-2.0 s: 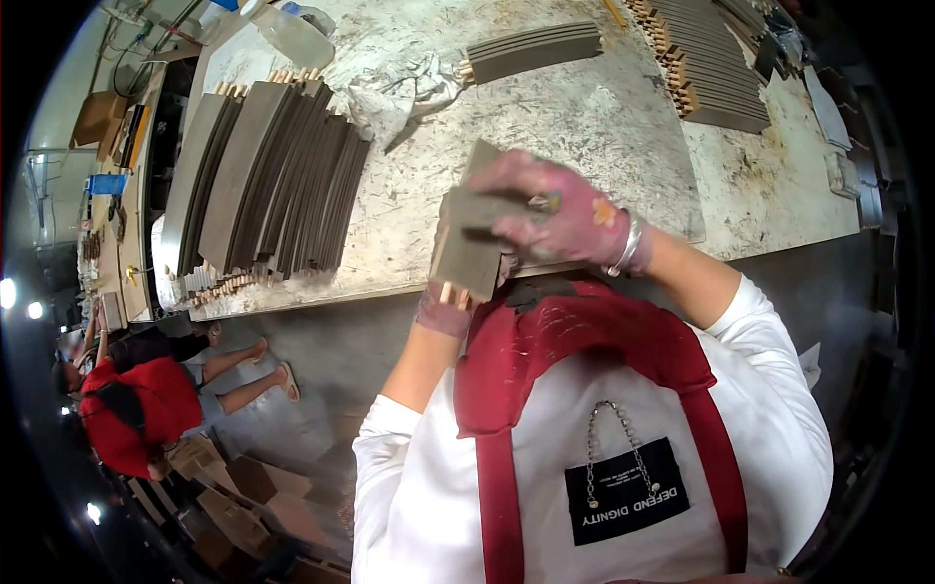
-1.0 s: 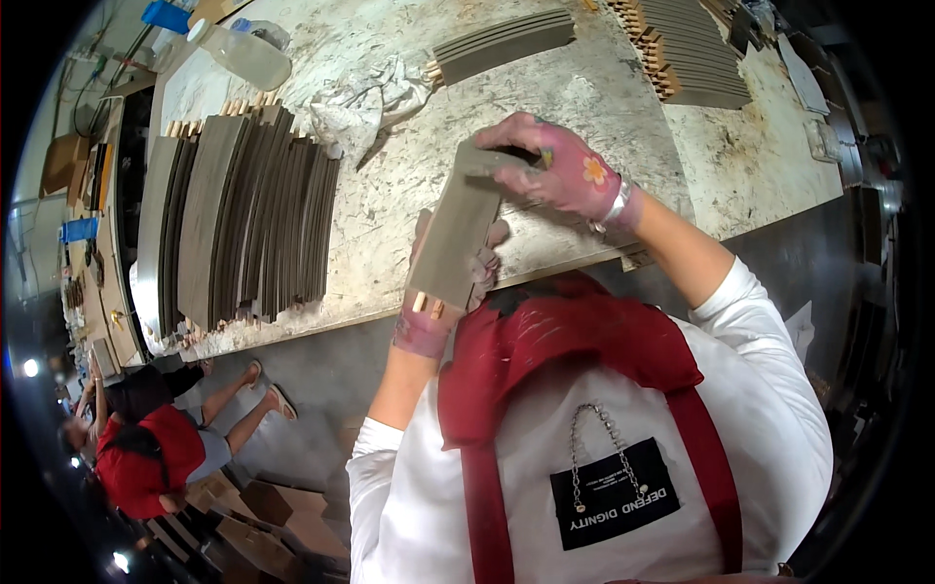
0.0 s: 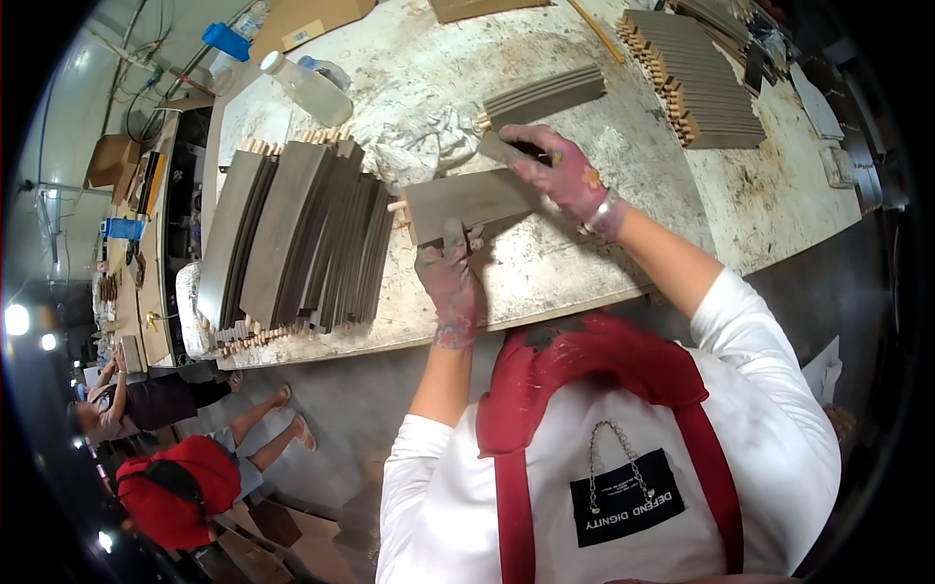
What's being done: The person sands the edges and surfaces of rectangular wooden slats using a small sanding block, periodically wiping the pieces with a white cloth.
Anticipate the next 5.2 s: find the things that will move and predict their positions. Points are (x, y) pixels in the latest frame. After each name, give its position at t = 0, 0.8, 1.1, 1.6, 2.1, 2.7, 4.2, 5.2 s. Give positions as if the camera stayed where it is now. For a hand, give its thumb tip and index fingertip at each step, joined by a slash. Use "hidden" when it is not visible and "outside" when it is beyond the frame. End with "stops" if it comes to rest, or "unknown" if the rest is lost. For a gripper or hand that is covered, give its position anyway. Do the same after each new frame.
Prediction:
grey wooden slat with dowels: (470, 203) (470, 195) (477, 203) (476, 230) (475, 223) (536, 232) (525, 232) (527, 213)
small grey sanding block: (507, 150) (439, 199) (530, 112) (560, 183) (568, 248) (609, 189) (565, 152) (623, 203)
left hand: (455, 229)/(445, 223) (459, 218)/(450, 211) (428, 222)/(444, 218) (436, 258)/(440, 244) (437, 254)/(435, 240) (505, 281)/(524, 244) (525, 227)/(497, 187) (513, 190)/(508, 173)
right hand: (506, 164)/(503, 134) (466, 227)/(436, 196) (540, 128)/(530, 97) (557, 190)/(560, 174) (563, 260)/(565, 237) (606, 195)/(605, 175) (568, 168)/(561, 139) (641, 220)/(620, 187)

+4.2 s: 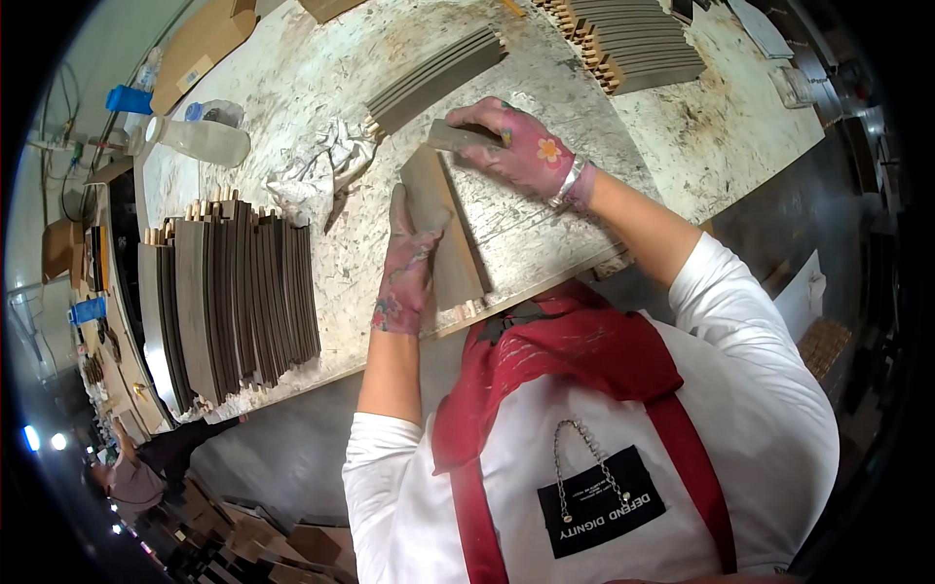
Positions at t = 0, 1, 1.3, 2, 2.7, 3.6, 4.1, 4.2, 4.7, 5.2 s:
grey wooden slat with dowels: (443, 231) (434, 218) (429, 212) (423, 205) (424, 196) (441, 219) (461, 219) (464, 214) (478, 215) (484, 211)
small grey sanding block: (460, 139) (530, 189) (537, 189) (419, 165) (493, 131) (556, 155) (493, 240) (492, 233) (517, 213) (610, 191)
white cloth: (321, 168) (321, 168) (321, 168) (321, 168) (321, 168) (321, 168) (321, 164) (346, 149) (380, 184) (548, 192)
left hand: (439, 228)/(406, 188) (408, 199)/(406, 176) (411, 221)/(389, 191) (434, 219)/(393, 189) (392, 203)/(383, 170) (413, 221)/(417, 205) (335, 182)/(305, 163) (342, 176)/(317, 164) (384, 213)/(350, 177) (524, 233)/(525, 193)
right hand: (466, 156)/(454, 124) (552, 209)/(527, 168) (548, 206)/(534, 167) (432, 198)/(412, 138) (499, 154)/(493, 119) (566, 185)/(543, 156) (508, 255)/(490, 220) (503, 250)/(488, 218) (518, 221)/(509, 198) (627, 200)/(611, 167)

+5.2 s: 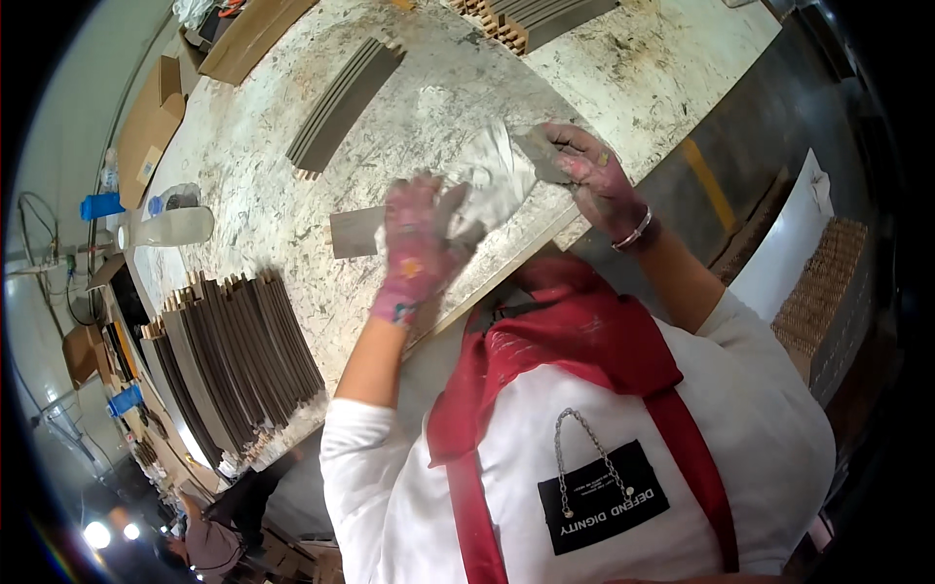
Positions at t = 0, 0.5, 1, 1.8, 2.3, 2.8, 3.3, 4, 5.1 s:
grey wooden slat with dowels: (397, 228) (397, 228) (397, 228) (376, 205) (439, 234) (439, 234) (473, 217) (359, 296) (382, 273)
small grey sanding block: (542, 156) (532, 160) (515, 170) (523, 134) (459, 176) (475, 172) (535, 137) (486, 160) (486, 132)
white cloth: (479, 178) (447, 161) (394, 147) (398, 128) (402, 125) (419, 156) (397, 100) (397, 100) (430, 110)
left hand: (473, 224)/(460, 185) (444, 179)/(414, 155) (387, 188)/(376, 154) (401, 211)/(337, 148) (407, 167)/(389, 141) (377, 241)/(371, 236) (497, 243)/(480, 184) (312, 313)/(324, 289) (424, 161)/(394, 115)
right hand: (561, 161)/(538, 130) (548, 167)/(525, 136) (536, 183)/(510, 151) (544, 147)/(521, 110) (478, 180)/(455, 155) (494, 169)/(467, 152) (559, 131)/(526, 115) (509, 152)/(474, 136) (515, 120)/(477, 108)

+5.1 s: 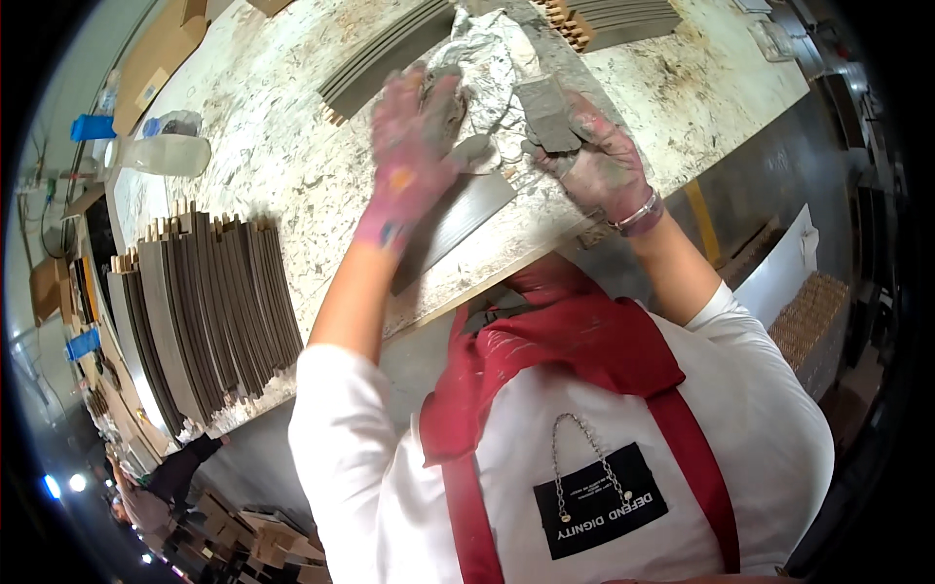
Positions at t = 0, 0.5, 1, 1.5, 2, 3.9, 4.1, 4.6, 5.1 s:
grey wooden slat with dowels: (450, 226) (450, 226) (419, 241) (437, 229) (439, 216) (310, 259) stops
small grey sanding block: (548, 115) (514, 144) (477, 170) (475, 176) (462, 231) (578, 84) (571, 86) (543, 106) (593, 110)
white cloth: (489, 80) (445, 116) (394, 155) (408, 148) (451, 93) (616, 90) (616, 90) (616, 90) (611, 104)
small stack of grey slats: (384, 55) (384, 55) (384, 55) (384, 55) (384, 55) (434, 134) (495, 137) (458, 111) (450, 130)
left hand: (471, 130)/(454, 75) (456, 199)/(446, 171) (378, 234)/(364, 223) (426, 224)/(423, 197) (479, 143)/(477, 127) (401, 180)/(379, 152) (430, 188)/(435, 140) (449, 173)/(420, 103) (424, 185)/(410, 123)
right hand: (582, 111)/(543, 90) (542, 139)/(498, 128) (497, 164)/(462, 154) (507, 165)/(460, 159) (480, 238)/(454, 219) (596, 94)/(564, 70) (587, 88)/(560, 73) (566, 107)/(534, 84) (591, 120)/(574, 98)

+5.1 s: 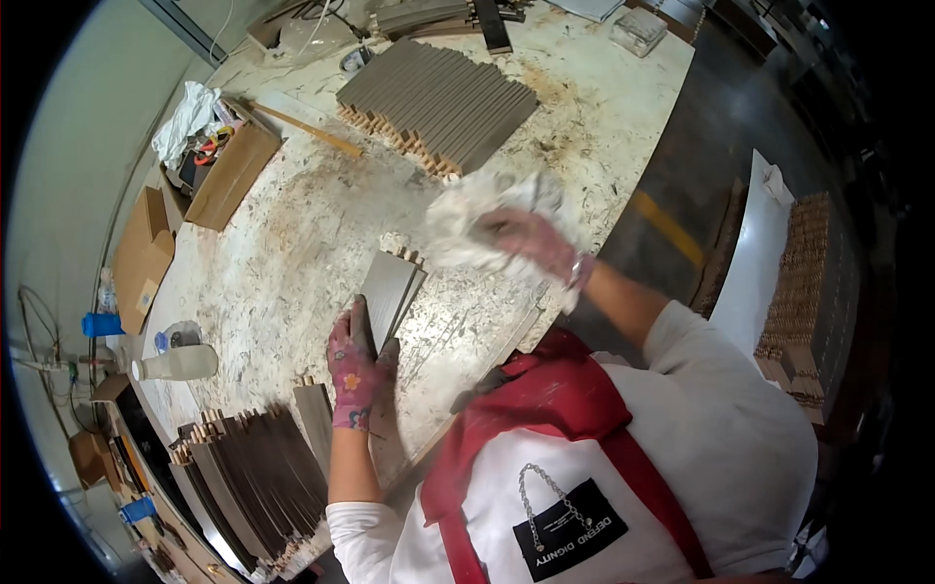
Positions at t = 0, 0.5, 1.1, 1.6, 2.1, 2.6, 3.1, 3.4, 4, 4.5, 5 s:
small grey sanding block: (489, 234) (490, 215) (440, 267) (390, 284) (355, 371) (392, 382) (477, 235) (469, 238) (411, 240) (439, 266) (363, 371)
white cloth: (497, 226) (582, 134) stops
small stack of grey slats: (386, 301) (405, 312) (409, 307) (392, 341) (413, 329) (404, 310) (403, 314) (399, 307) (404, 298) (391, 319) (416, 325)
left hand: (388, 345)/(356, 302) (414, 352)/(373, 310) (420, 336)/(377, 303) (460, 328)/(425, 296) (469, 325)/(447, 309) (370, 339)/(365, 317) (386, 342)/(365, 310) (392, 350)/(368, 309) (418, 332)/(371, 300) (438, 331)/(409, 295) (469, 328)/(442, 306)
right hand: (487, 247)/(473, 228) (506, 224)/(489, 203) (438, 274)/(438, 250) (390, 265)/(378, 265) (366, 367)/(357, 372) (402, 386)/(390, 389) (491, 243)/(470, 229) (483, 256)/(462, 232) (411, 252)/(408, 230) (446, 276)/(427, 259) (380, 362)/(360, 376)

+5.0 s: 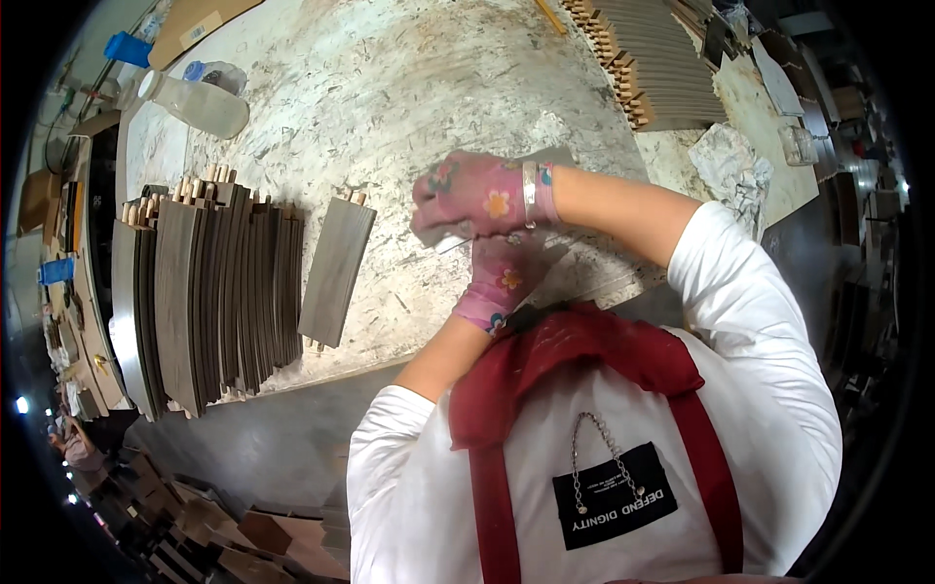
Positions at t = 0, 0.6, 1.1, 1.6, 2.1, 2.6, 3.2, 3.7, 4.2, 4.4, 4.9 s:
small grey sanding block: (432, 228) (440, 170) (441, 144) (441, 188) (531, 158) (543, 117) (519, 140) (507, 144) (496, 150) (495, 139) (621, 92)
small stack of grey slats: (497, 216) (491, 206) (492, 201) (497, 211) (505, 204) (489, 206) (493, 207) (503, 207) (485, 214) (473, 220) (473, 220)
grey wooden slat with dowels: hidden hidden hidden hidden hidden hidden hidden hidden hidden (473, 216) (459, 183)
left hand: (552, 252)/(539, 215) (551, 204)/(545, 166) (554, 197)/(550, 183) (548, 216)/(539, 221) (550, 212)/(553, 190) (554, 210)/(543, 148) (492, 237)/(468, 182) (509, 243)/(484, 181) (489, 262)/(462, 201) (443, 278)/(404, 222) (402, 181)/(489, 200)
right hand: (458, 229)/(425, 232) (448, 181)/(427, 165) (452, 154)/(438, 136) (455, 198)/(435, 181) (543, 168)/(518, 152) (545, 128)/(542, 106) (520, 156)/(518, 124) (505, 158)/(503, 126) (492, 169)/(486, 131) (494, 154)/(491, 120) (624, 90)/(609, 68)

